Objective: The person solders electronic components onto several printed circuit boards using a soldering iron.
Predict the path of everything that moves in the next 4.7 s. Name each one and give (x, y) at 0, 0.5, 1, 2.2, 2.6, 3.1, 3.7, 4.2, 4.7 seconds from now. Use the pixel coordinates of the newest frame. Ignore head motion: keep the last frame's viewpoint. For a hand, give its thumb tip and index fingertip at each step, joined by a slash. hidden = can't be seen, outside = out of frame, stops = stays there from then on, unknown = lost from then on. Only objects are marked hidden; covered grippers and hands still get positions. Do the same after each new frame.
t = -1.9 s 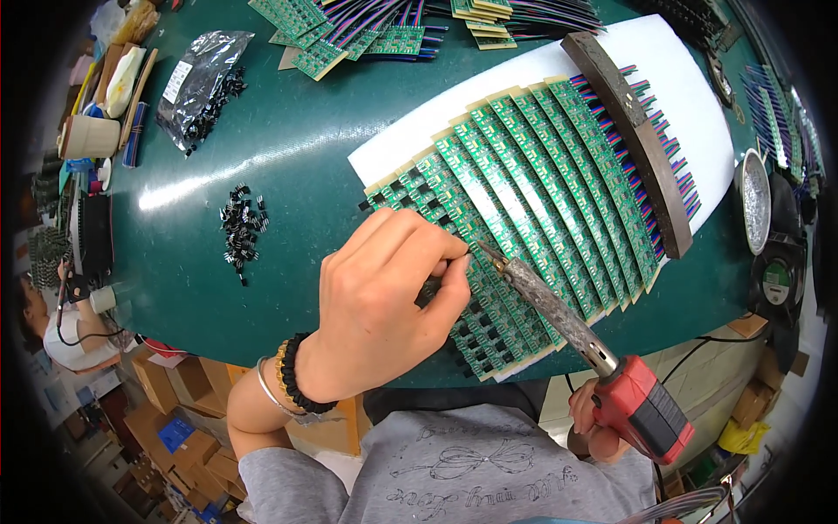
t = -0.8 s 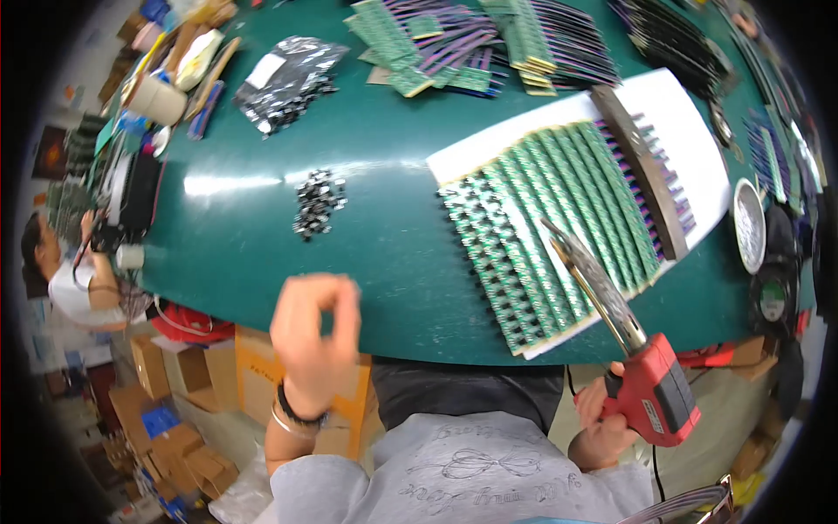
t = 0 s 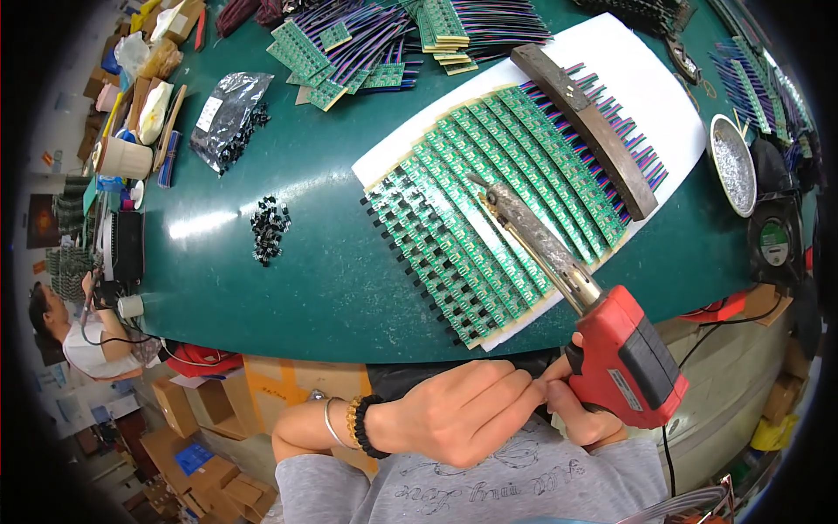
red soldering gun: (605, 318) (585, 328) (641, 365) (617, 367) (633, 370) (652, 316) (630, 318) (618, 323) (614, 331)
small black component: (546, 385) (501, 319) (451, 248) (459, 247) (459, 242) hidden hidden hidden hidden
left hand: (512, 406)/(529, 379) (484, 382)/(501, 361) (438, 255)/(438, 246) (439, 254)/(445, 245) (443, 252)/(441, 249) (443, 250)/(432, 239) (275, 257)/(270, 255) (273, 259)/(267, 259) (278, 257)/(275, 248)
right hand: (551, 388)/(568, 340) (530, 386)/(542, 366) (613, 454)/(604, 361) (573, 438)/(594, 406) (595, 422)/(597, 417) (643, 413)/(626, 322) (622, 409)/(601, 327) (609, 409)/(586, 329) (601, 416)/(580, 335)

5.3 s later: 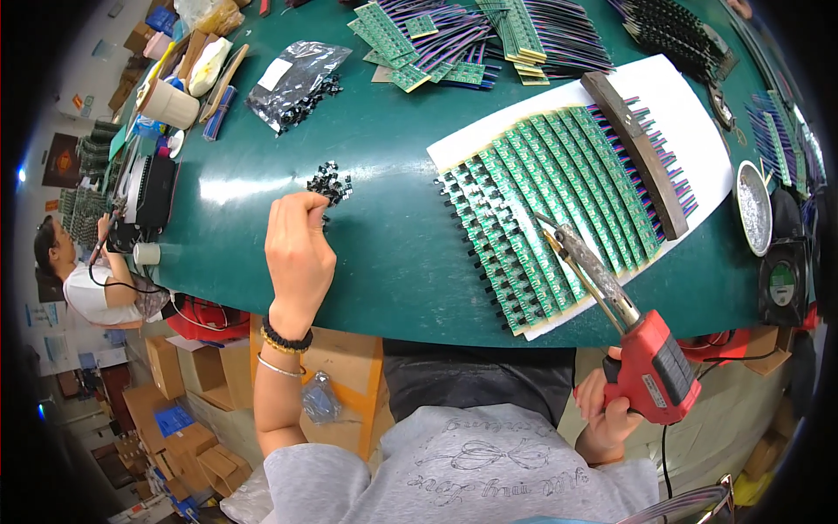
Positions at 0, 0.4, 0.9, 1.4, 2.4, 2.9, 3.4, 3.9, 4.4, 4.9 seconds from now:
red soldering gun: (639, 337) (630, 326) (651, 320) (626, 327) (632, 384) (634, 386) (646, 396) (662, 365) (666, 343) (650, 338)
small black component: (326, 203) (565, 384) (576, 383) (569, 369) (520, 251) (519, 250) (520, 250) hidden hidden hidden
left hand: (323, 211)/(326, 207) (552, 386)/(554, 374) (549, 391)/(568, 371) (523, 375)/(550, 350) (503, 260)/(508, 252) (504, 257)/(510, 250) (503, 260)/(506, 255) (508, 250)/(508, 247) (374, 231)/(365, 224) (325, 228)/(322, 226)
right hand: (619, 412)/(608, 341) (557, 386)/(592, 327) (575, 387)/(612, 327) (571, 390)/(586, 360) (607, 465)/(607, 410) (586, 474)/(606, 418) (624, 445)/(610, 433) (635, 454)/(626, 364) (652, 417)/(641, 348) (622, 405)/(618, 342)

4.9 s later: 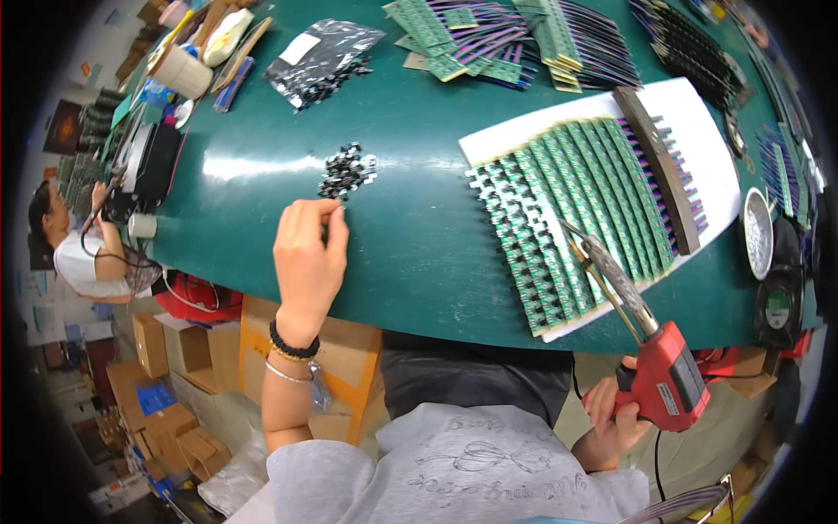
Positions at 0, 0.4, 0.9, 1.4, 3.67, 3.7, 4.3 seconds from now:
red soldering gun: (657, 347) (641, 337) (651, 332) (666, 352) (663, 380) (666, 375) (654, 369)
small black component: (342, 204) (447, 255) (586, 384) hidden (551, 262) (552, 262) (556, 257)
left hand: (338, 212)/(335, 210) (435, 262)/(439, 254) (549, 393)/(582, 381) (540, 320)/(554, 309) (531, 261)/(538, 258) stops
right hand: (629, 410)/(625, 349) (605, 396)/(615, 339) (574, 388)/(615, 338) (604, 404)/(639, 349) (646, 471)/(633, 381) (645, 467)/(634, 377) (638, 445)/(630, 378)

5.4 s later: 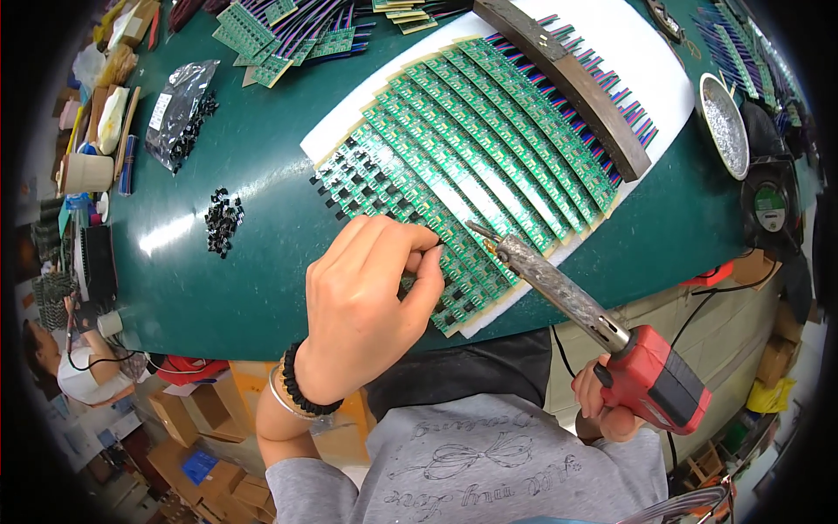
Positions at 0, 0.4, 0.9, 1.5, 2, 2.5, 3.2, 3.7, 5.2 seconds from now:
red soldering gun: (634, 354) (645, 342) (646, 327) (641, 316) (638, 310) (637, 305) (630, 288) (628, 254) (626, 363)
small black component: hidden hidden hidden (236, 246) (242, 242) (283, 255) (514, 358) hidden (454, 257)
right hand: (600, 402)/(602, 404) (636, 444)/(604, 349) (628, 422)/(598, 328) (635, 405)/(605, 322) (626, 401)/(599, 316) (598, 390)/(591, 309) (508, 358)/(542, 304) (546, 350)/(565, 282) (582, 443)/(594, 400)

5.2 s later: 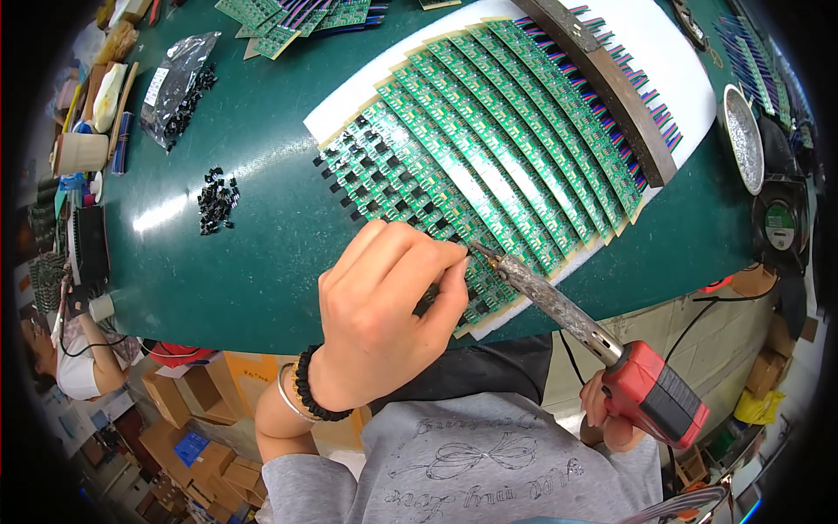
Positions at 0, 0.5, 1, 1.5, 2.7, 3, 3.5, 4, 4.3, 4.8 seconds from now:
red soldering gun: (628, 368) (641, 376) (631, 365) (634, 367) (646, 364) (656, 357) (659, 329) (618, 282) (621, 269) (632, 262)
small black component: hidden hidden hidden hidden hidden hidden (241, 215) (526, 376) (546, 374) (546, 366)
left hand: (447, 265)/(453, 259) (447, 264)/(451, 261) (445, 265)/(451, 259) (446, 262)/(453, 260) (452, 255)/(457, 251) (452, 257)/(451, 254) (240, 226)/(231, 222) (503, 385)/(506, 376) (525, 379)/(536, 369) (525, 367)/(542, 361)
right hand: (580, 446)/(594, 403) (592, 428)/(601, 420) (595, 422)/(598, 415) (590, 428)/(597, 416) (613, 418)/(606, 404) (629, 451)/(613, 357) (644, 408)/(630, 326) (535, 367)/(573, 290) (539, 366)/(576, 283) (540, 356)/(582, 283)

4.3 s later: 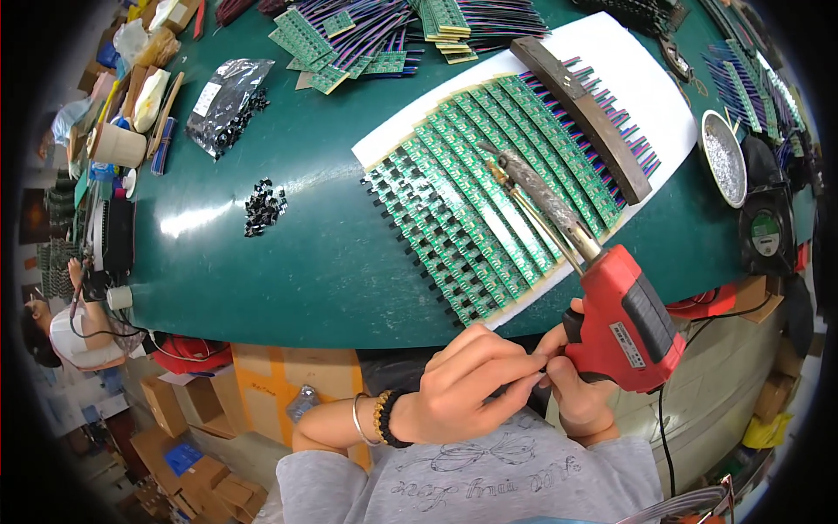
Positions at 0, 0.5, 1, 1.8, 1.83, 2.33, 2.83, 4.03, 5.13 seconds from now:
red soldering gun: (606, 275) (616, 270) (611, 274) (634, 392) (631, 393) (622, 396) (626, 392) (746, 237) (701, 267)
small black component: (545, 367) (545, 361) (541, 360) (485, 275) (486, 276) (485, 274) (488, 275) hidden hidden
left hand: (527, 372)/(535, 358) (527, 363)/(540, 351) (516, 362)/(531, 351) (467, 282)/(473, 273) (467, 283)/(475, 273) (469, 283)/(473, 276) (470, 282)/(477, 276) (451, 285)/(455, 280) (308, 199)/(304, 203)
right hand: (538, 362)/(569, 290) (539, 355)/(574, 289) (538, 359)/(546, 339) (607, 457)/(598, 429) (604, 458)/(597, 427) (583, 461)/(598, 408) (587, 462)/(595, 411) (726, 267)/(724, 251) (662, 321)/(682, 280)

